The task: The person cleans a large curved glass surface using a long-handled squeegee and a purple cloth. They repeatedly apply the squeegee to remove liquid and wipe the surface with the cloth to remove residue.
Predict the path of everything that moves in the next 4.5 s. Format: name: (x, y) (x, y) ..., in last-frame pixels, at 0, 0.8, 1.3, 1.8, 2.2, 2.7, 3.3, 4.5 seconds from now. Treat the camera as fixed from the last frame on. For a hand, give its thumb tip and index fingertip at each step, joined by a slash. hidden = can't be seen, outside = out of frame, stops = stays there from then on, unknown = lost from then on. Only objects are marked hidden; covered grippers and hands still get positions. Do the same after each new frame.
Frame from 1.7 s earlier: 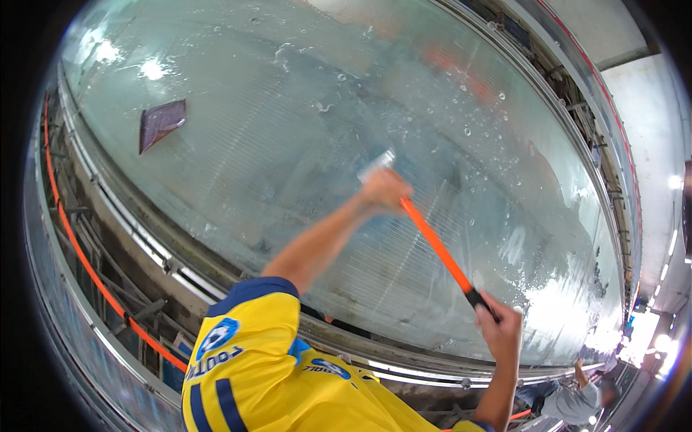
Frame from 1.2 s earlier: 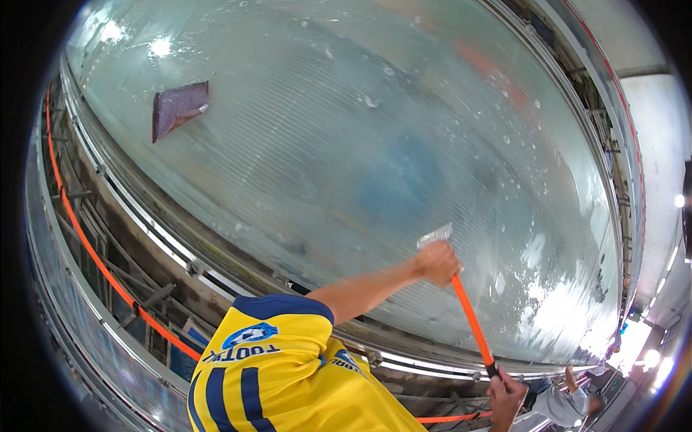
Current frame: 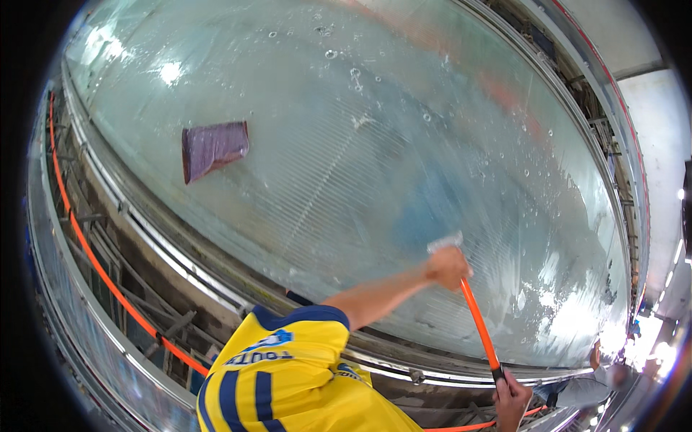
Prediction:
orange long-handled squeegee: (479, 322) (468, 272) (387, 168) (427, 237) (334, 152) (496, 336) (362, 112) (345, 76)
left hand: (454, 282)/(453, 278) (433, 229)/(432, 222) (357, 140)/(350, 133) (395, 201)/(392, 196) (307, 128)/(296, 124) (479, 298)/(478, 295) (325, 99)/(316, 98) (304, 76)/(298, 76)
right hand: (501, 384)/(503, 377) (504, 341)/(509, 328) (440, 236)/(446, 223) (475, 314)/(481, 302) (388, 201)/(393, 184) (512, 388)/(516, 385) (430, 140)/(433, 131) (412, 82)/(417, 79)

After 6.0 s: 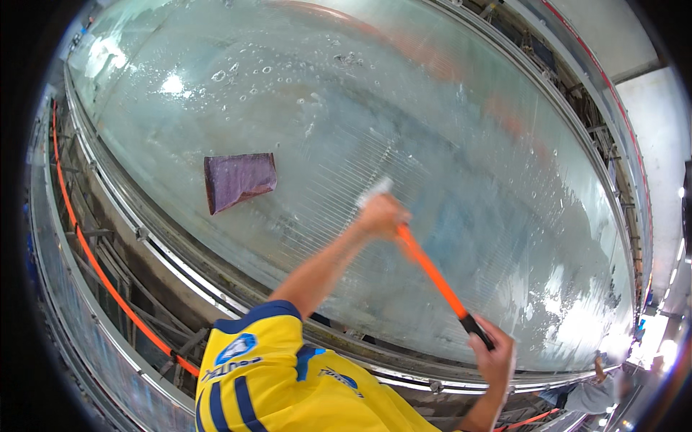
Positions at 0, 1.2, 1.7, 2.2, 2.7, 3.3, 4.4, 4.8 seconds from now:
orange long-handled squeegee: (430, 270) (493, 281) (438, 215) (462, 190) (456, 336) (409, 248) (345, 290) (419, 400)
left hand: (401, 230)/(397, 223) (460, 244)/(459, 240) (401, 186)/(394, 179) (414, 167)/(413, 161) (429, 297)/(426, 292) (377, 212)/(374, 206) (334, 241)/(320, 237) (407, 360)/(405, 355)
right hand: (472, 338)/(478, 320) (525, 342)/(531, 333) (491, 272)/(496, 260) (516, 239)/(521, 230) (487, 391)/(489, 381) (456, 325)/(463, 313) (377, 367)/(389, 356) outside

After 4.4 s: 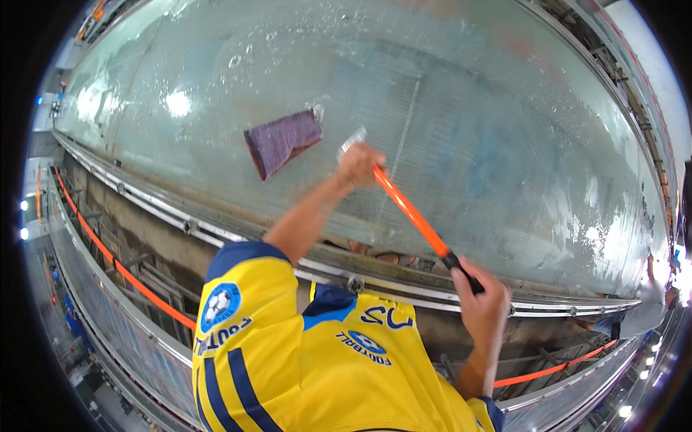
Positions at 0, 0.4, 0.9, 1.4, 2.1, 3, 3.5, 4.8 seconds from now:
orange long-handled squeegee: (412, 214) (495, 324) (406, 190) (495, 244) (249, 257) (290, 246) (452, 229) (482, 185)
left hand: (388, 176)/(374, 175) (476, 286)/(473, 281) (386, 149)/(374, 145) (473, 255)/(480, 238) (211, 299)/(217, 281) (226, 294)/(222, 278) (416, 263)/(411, 244) (467, 183)/(453, 176)
right hand: (459, 279)/(468, 266) (518, 380)/(522, 374) (452, 254)/(459, 242) (484, 326)/(495, 318) (274, 238)/(293, 234) (326, 215)/(334, 218) (471, 203)/(476, 212) (492, 184)/(496, 187)

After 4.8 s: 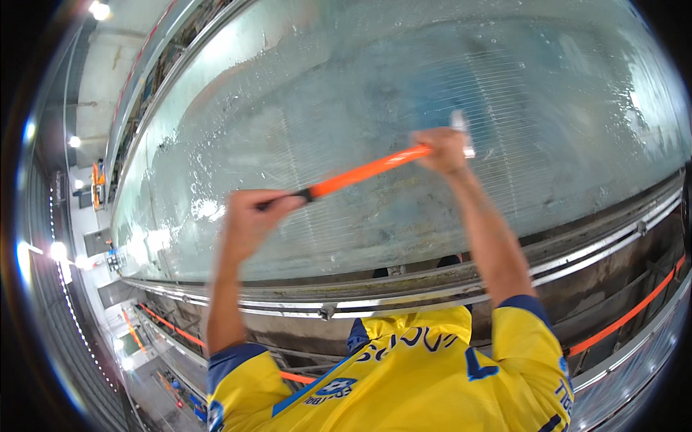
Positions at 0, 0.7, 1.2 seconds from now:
orange long-handled squeegee: (362, 173) (250, 288) (279, 242)
left hand: (291, 206)/(289, 204) (221, 330)/(219, 326) (228, 294)/(223, 287)
right hand: (411, 148)/(416, 148) (276, 253)/(278, 252) (313, 204)/(319, 207)

